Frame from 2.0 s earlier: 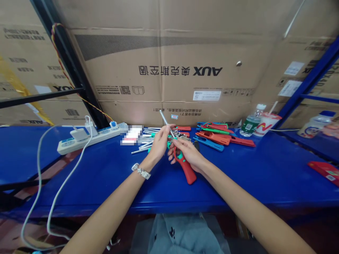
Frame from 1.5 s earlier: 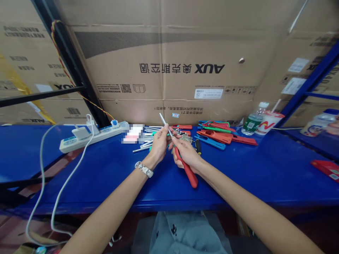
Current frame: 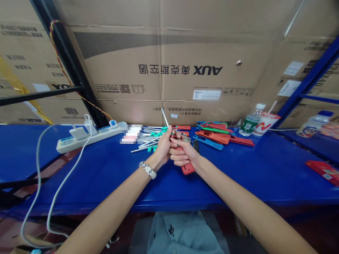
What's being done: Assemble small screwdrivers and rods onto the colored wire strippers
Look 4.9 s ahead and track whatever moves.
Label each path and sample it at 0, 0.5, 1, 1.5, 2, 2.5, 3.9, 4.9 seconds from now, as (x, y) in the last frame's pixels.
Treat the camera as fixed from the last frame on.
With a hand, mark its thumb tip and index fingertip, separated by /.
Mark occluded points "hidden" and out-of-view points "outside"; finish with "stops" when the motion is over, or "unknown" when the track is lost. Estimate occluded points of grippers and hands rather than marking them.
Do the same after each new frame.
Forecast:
red utility lighter body: (185, 162) (180, 171) (179, 169) (189, 180) (191, 186) (181, 156) (169, 144) (167, 144)
silver metal lighter tube: (166, 119) (155, 123) (165, 117) (165, 129) (168, 130) (179, 110) (196, 120) (193, 119)
small green plastic collar: hidden hidden (169, 132) (166, 127) (159, 113) hidden hidden hidden
left hand: (174, 121)/(175, 135) (160, 114)/(163, 129) (173, 123)/(179, 132) (165, 117)/(170, 126) (157, 104)/(160, 114) (172, 142)/(172, 137) (168, 152)/(168, 147) (165, 152)/(166, 149)
right hand: (167, 136)/(176, 146) (160, 146)/(167, 157) (169, 143)/(169, 144) (166, 140)/(170, 147) (169, 140)/(174, 149) (175, 120)/(177, 126) (180, 120)/(182, 131) (175, 121)/(178, 131)

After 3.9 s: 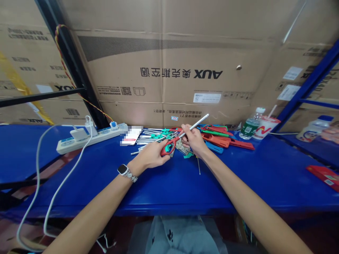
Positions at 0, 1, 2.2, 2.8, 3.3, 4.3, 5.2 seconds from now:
red utility lighter body: (169, 147) (167, 146) (170, 147) (179, 146) (180, 146) (178, 142) (178, 140)
silver metal lighter tube: (197, 123) (194, 122) (175, 109) (166, 108) (157, 116) (149, 124) (150, 132)
left hand: (168, 155)/(168, 150) (166, 155)/(166, 151) (171, 133)/(175, 139) (176, 130)/(175, 130) (175, 132)/(171, 133) (166, 126)/(165, 129) (163, 126)/(152, 130)
right hand: (180, 123)/(183, 133) (175, 124)/(178, 134) (173, 127)/(174, 133) (171, 124)/(174, 130) (170, 132)/(172, 136) (168, 130)/(170, 132) (169, 136)/(169, 133)

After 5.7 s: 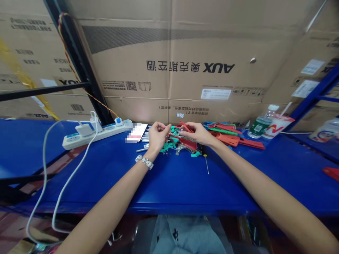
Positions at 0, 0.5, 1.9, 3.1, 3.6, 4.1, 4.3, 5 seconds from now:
red utility lighter body: (188, 136) (182, 146) (189, 140) (197, 119) (179, 112) (184, 114) (186, 112) (185, 119)
red utility lighter with green collar and metal tube: hidden (189, 127) (189, 127) (189, 131) (188, 120) (188, 120) (188, 120) (185, 123)
red lighter shell half: (188, 144) (173, 165) (183, 138) (193, 119) (174, 116) (186, 124) (186, 124) hidden
left hand: (173, 124)/(165, 128) (174, 136)/(173, 138) (174, 136)/(175, 137) (179, 135)/(182, 126) (180, 120)/(178, 113) (173, 128)/(176, 126) (172, 127)/(175, 126) (166, 126)/(167, 125)
right hand: (179, 133)/(179, 130) (175, 150)/(186, 152) (182, 144)/(185, 145) (187, 126)/(187, 121) (182, 120)/(175, 113) (187, 120)/(183, 118) (187, 118)/(182, 116) (188, 125)/(181, 121)

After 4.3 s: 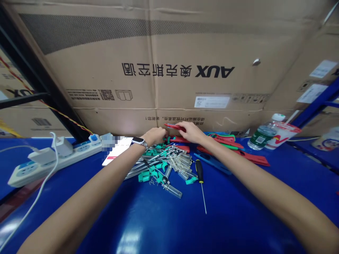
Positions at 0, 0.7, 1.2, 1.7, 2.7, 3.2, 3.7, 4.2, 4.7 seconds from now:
red utility lighter body: (176, 127) (176, 136) (198, 179) stops
red utility lighter with green collar and metal tube: (180, 147) (173, 151) (175, 177) (173, 216) (172, 212) (164, 211) (161, 210) (162, 207) (161, 211)
black and yellow screwdriver: (200, 176) (200, 176) (200, 176) (200, 176) (196, 175) (183, 164) (187, 174) (181, 176) (178, 179)
left hand: (162, 140)/(166, 139) (151, 148)/(154, 144) (157, 172)/(159, 165) (154, 211)/(156, 203) (169, 209)/(173, 195) (172, 207)/(170, 199) (168, 208)/(167, 199) (168, 207)/(168, 197) (172, 211)/(173, 196)
right hand: (179, 131)/(173, 128) (181, 138)/(173, 133) (180, 143)/(176, 142) (176, 207)/(176, 197) (198, 173)/(199, 158) (178, 167)/(180, 163) (175, 179)/(180, 171) (166, 186)/(176, 174) (170, 193)/(172, 183)

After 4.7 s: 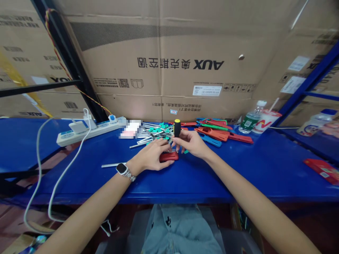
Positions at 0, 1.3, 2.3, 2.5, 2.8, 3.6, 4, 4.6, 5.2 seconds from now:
left hand: (173, 161)/(173, 154) (179, 128)/(178, 120) (182, 128)/(181, 121) (183, 130)/(181, 127) (184, 130)/(184, 124) (182, 132)/(178, 124) (183, 133)/(176, 125) (182, 132)/(184, 126) (183, 131)/(174, 126)
right hand: (171, 140)/(173, 141) (171, 141)/(180, 141) (171, 139)/(178, 139) (172, 141)/(173, 142) (172, 141)/(173, 140) (171, 142)/(178, 140) (172, 141)/(176, 139) (173, 143)/(175, 144) (172, 142)/(176, 138)

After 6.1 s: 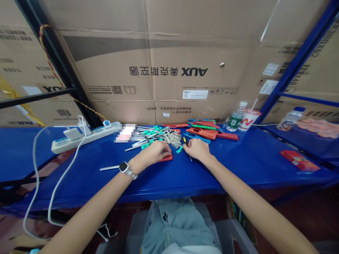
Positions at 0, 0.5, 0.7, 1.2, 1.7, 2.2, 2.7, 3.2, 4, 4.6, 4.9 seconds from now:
red utility lighter with green collar and metal tube: (161, 158) (161, 152) (161, 146) (165, 151) (168, 153) (170, 153) (171, 150) (172, 142) (172, 157) (173, 164) (171, 167)
left hand: (172, 152)/(170, 156) (171, 145)/(170, 146) (172, 136)/(170, 139) (170, 128)/(168, 131) (164, 136)/(163, 142) (165, 134)/(160, 140) (158, 139)/(156, 142) (158, 141)/(160, 137) (155, 125)/(159, 134) (159, 127)/(167, 136) (159, 127)/(168, 134)
right hand: (184, 145)/(189, 150) (170, 147)/(170, 145) (167, 140)/(167, 141) (169, 127)/(167, 133) (164, 132)/(166, 137) (163, 132)/(166, 135) (169, 129)/(172, 134) (177, 124)/(175, 130) (158, 138)/(161, 146) (156, 140)/(158, 146) (158, 141)/(157, 148)

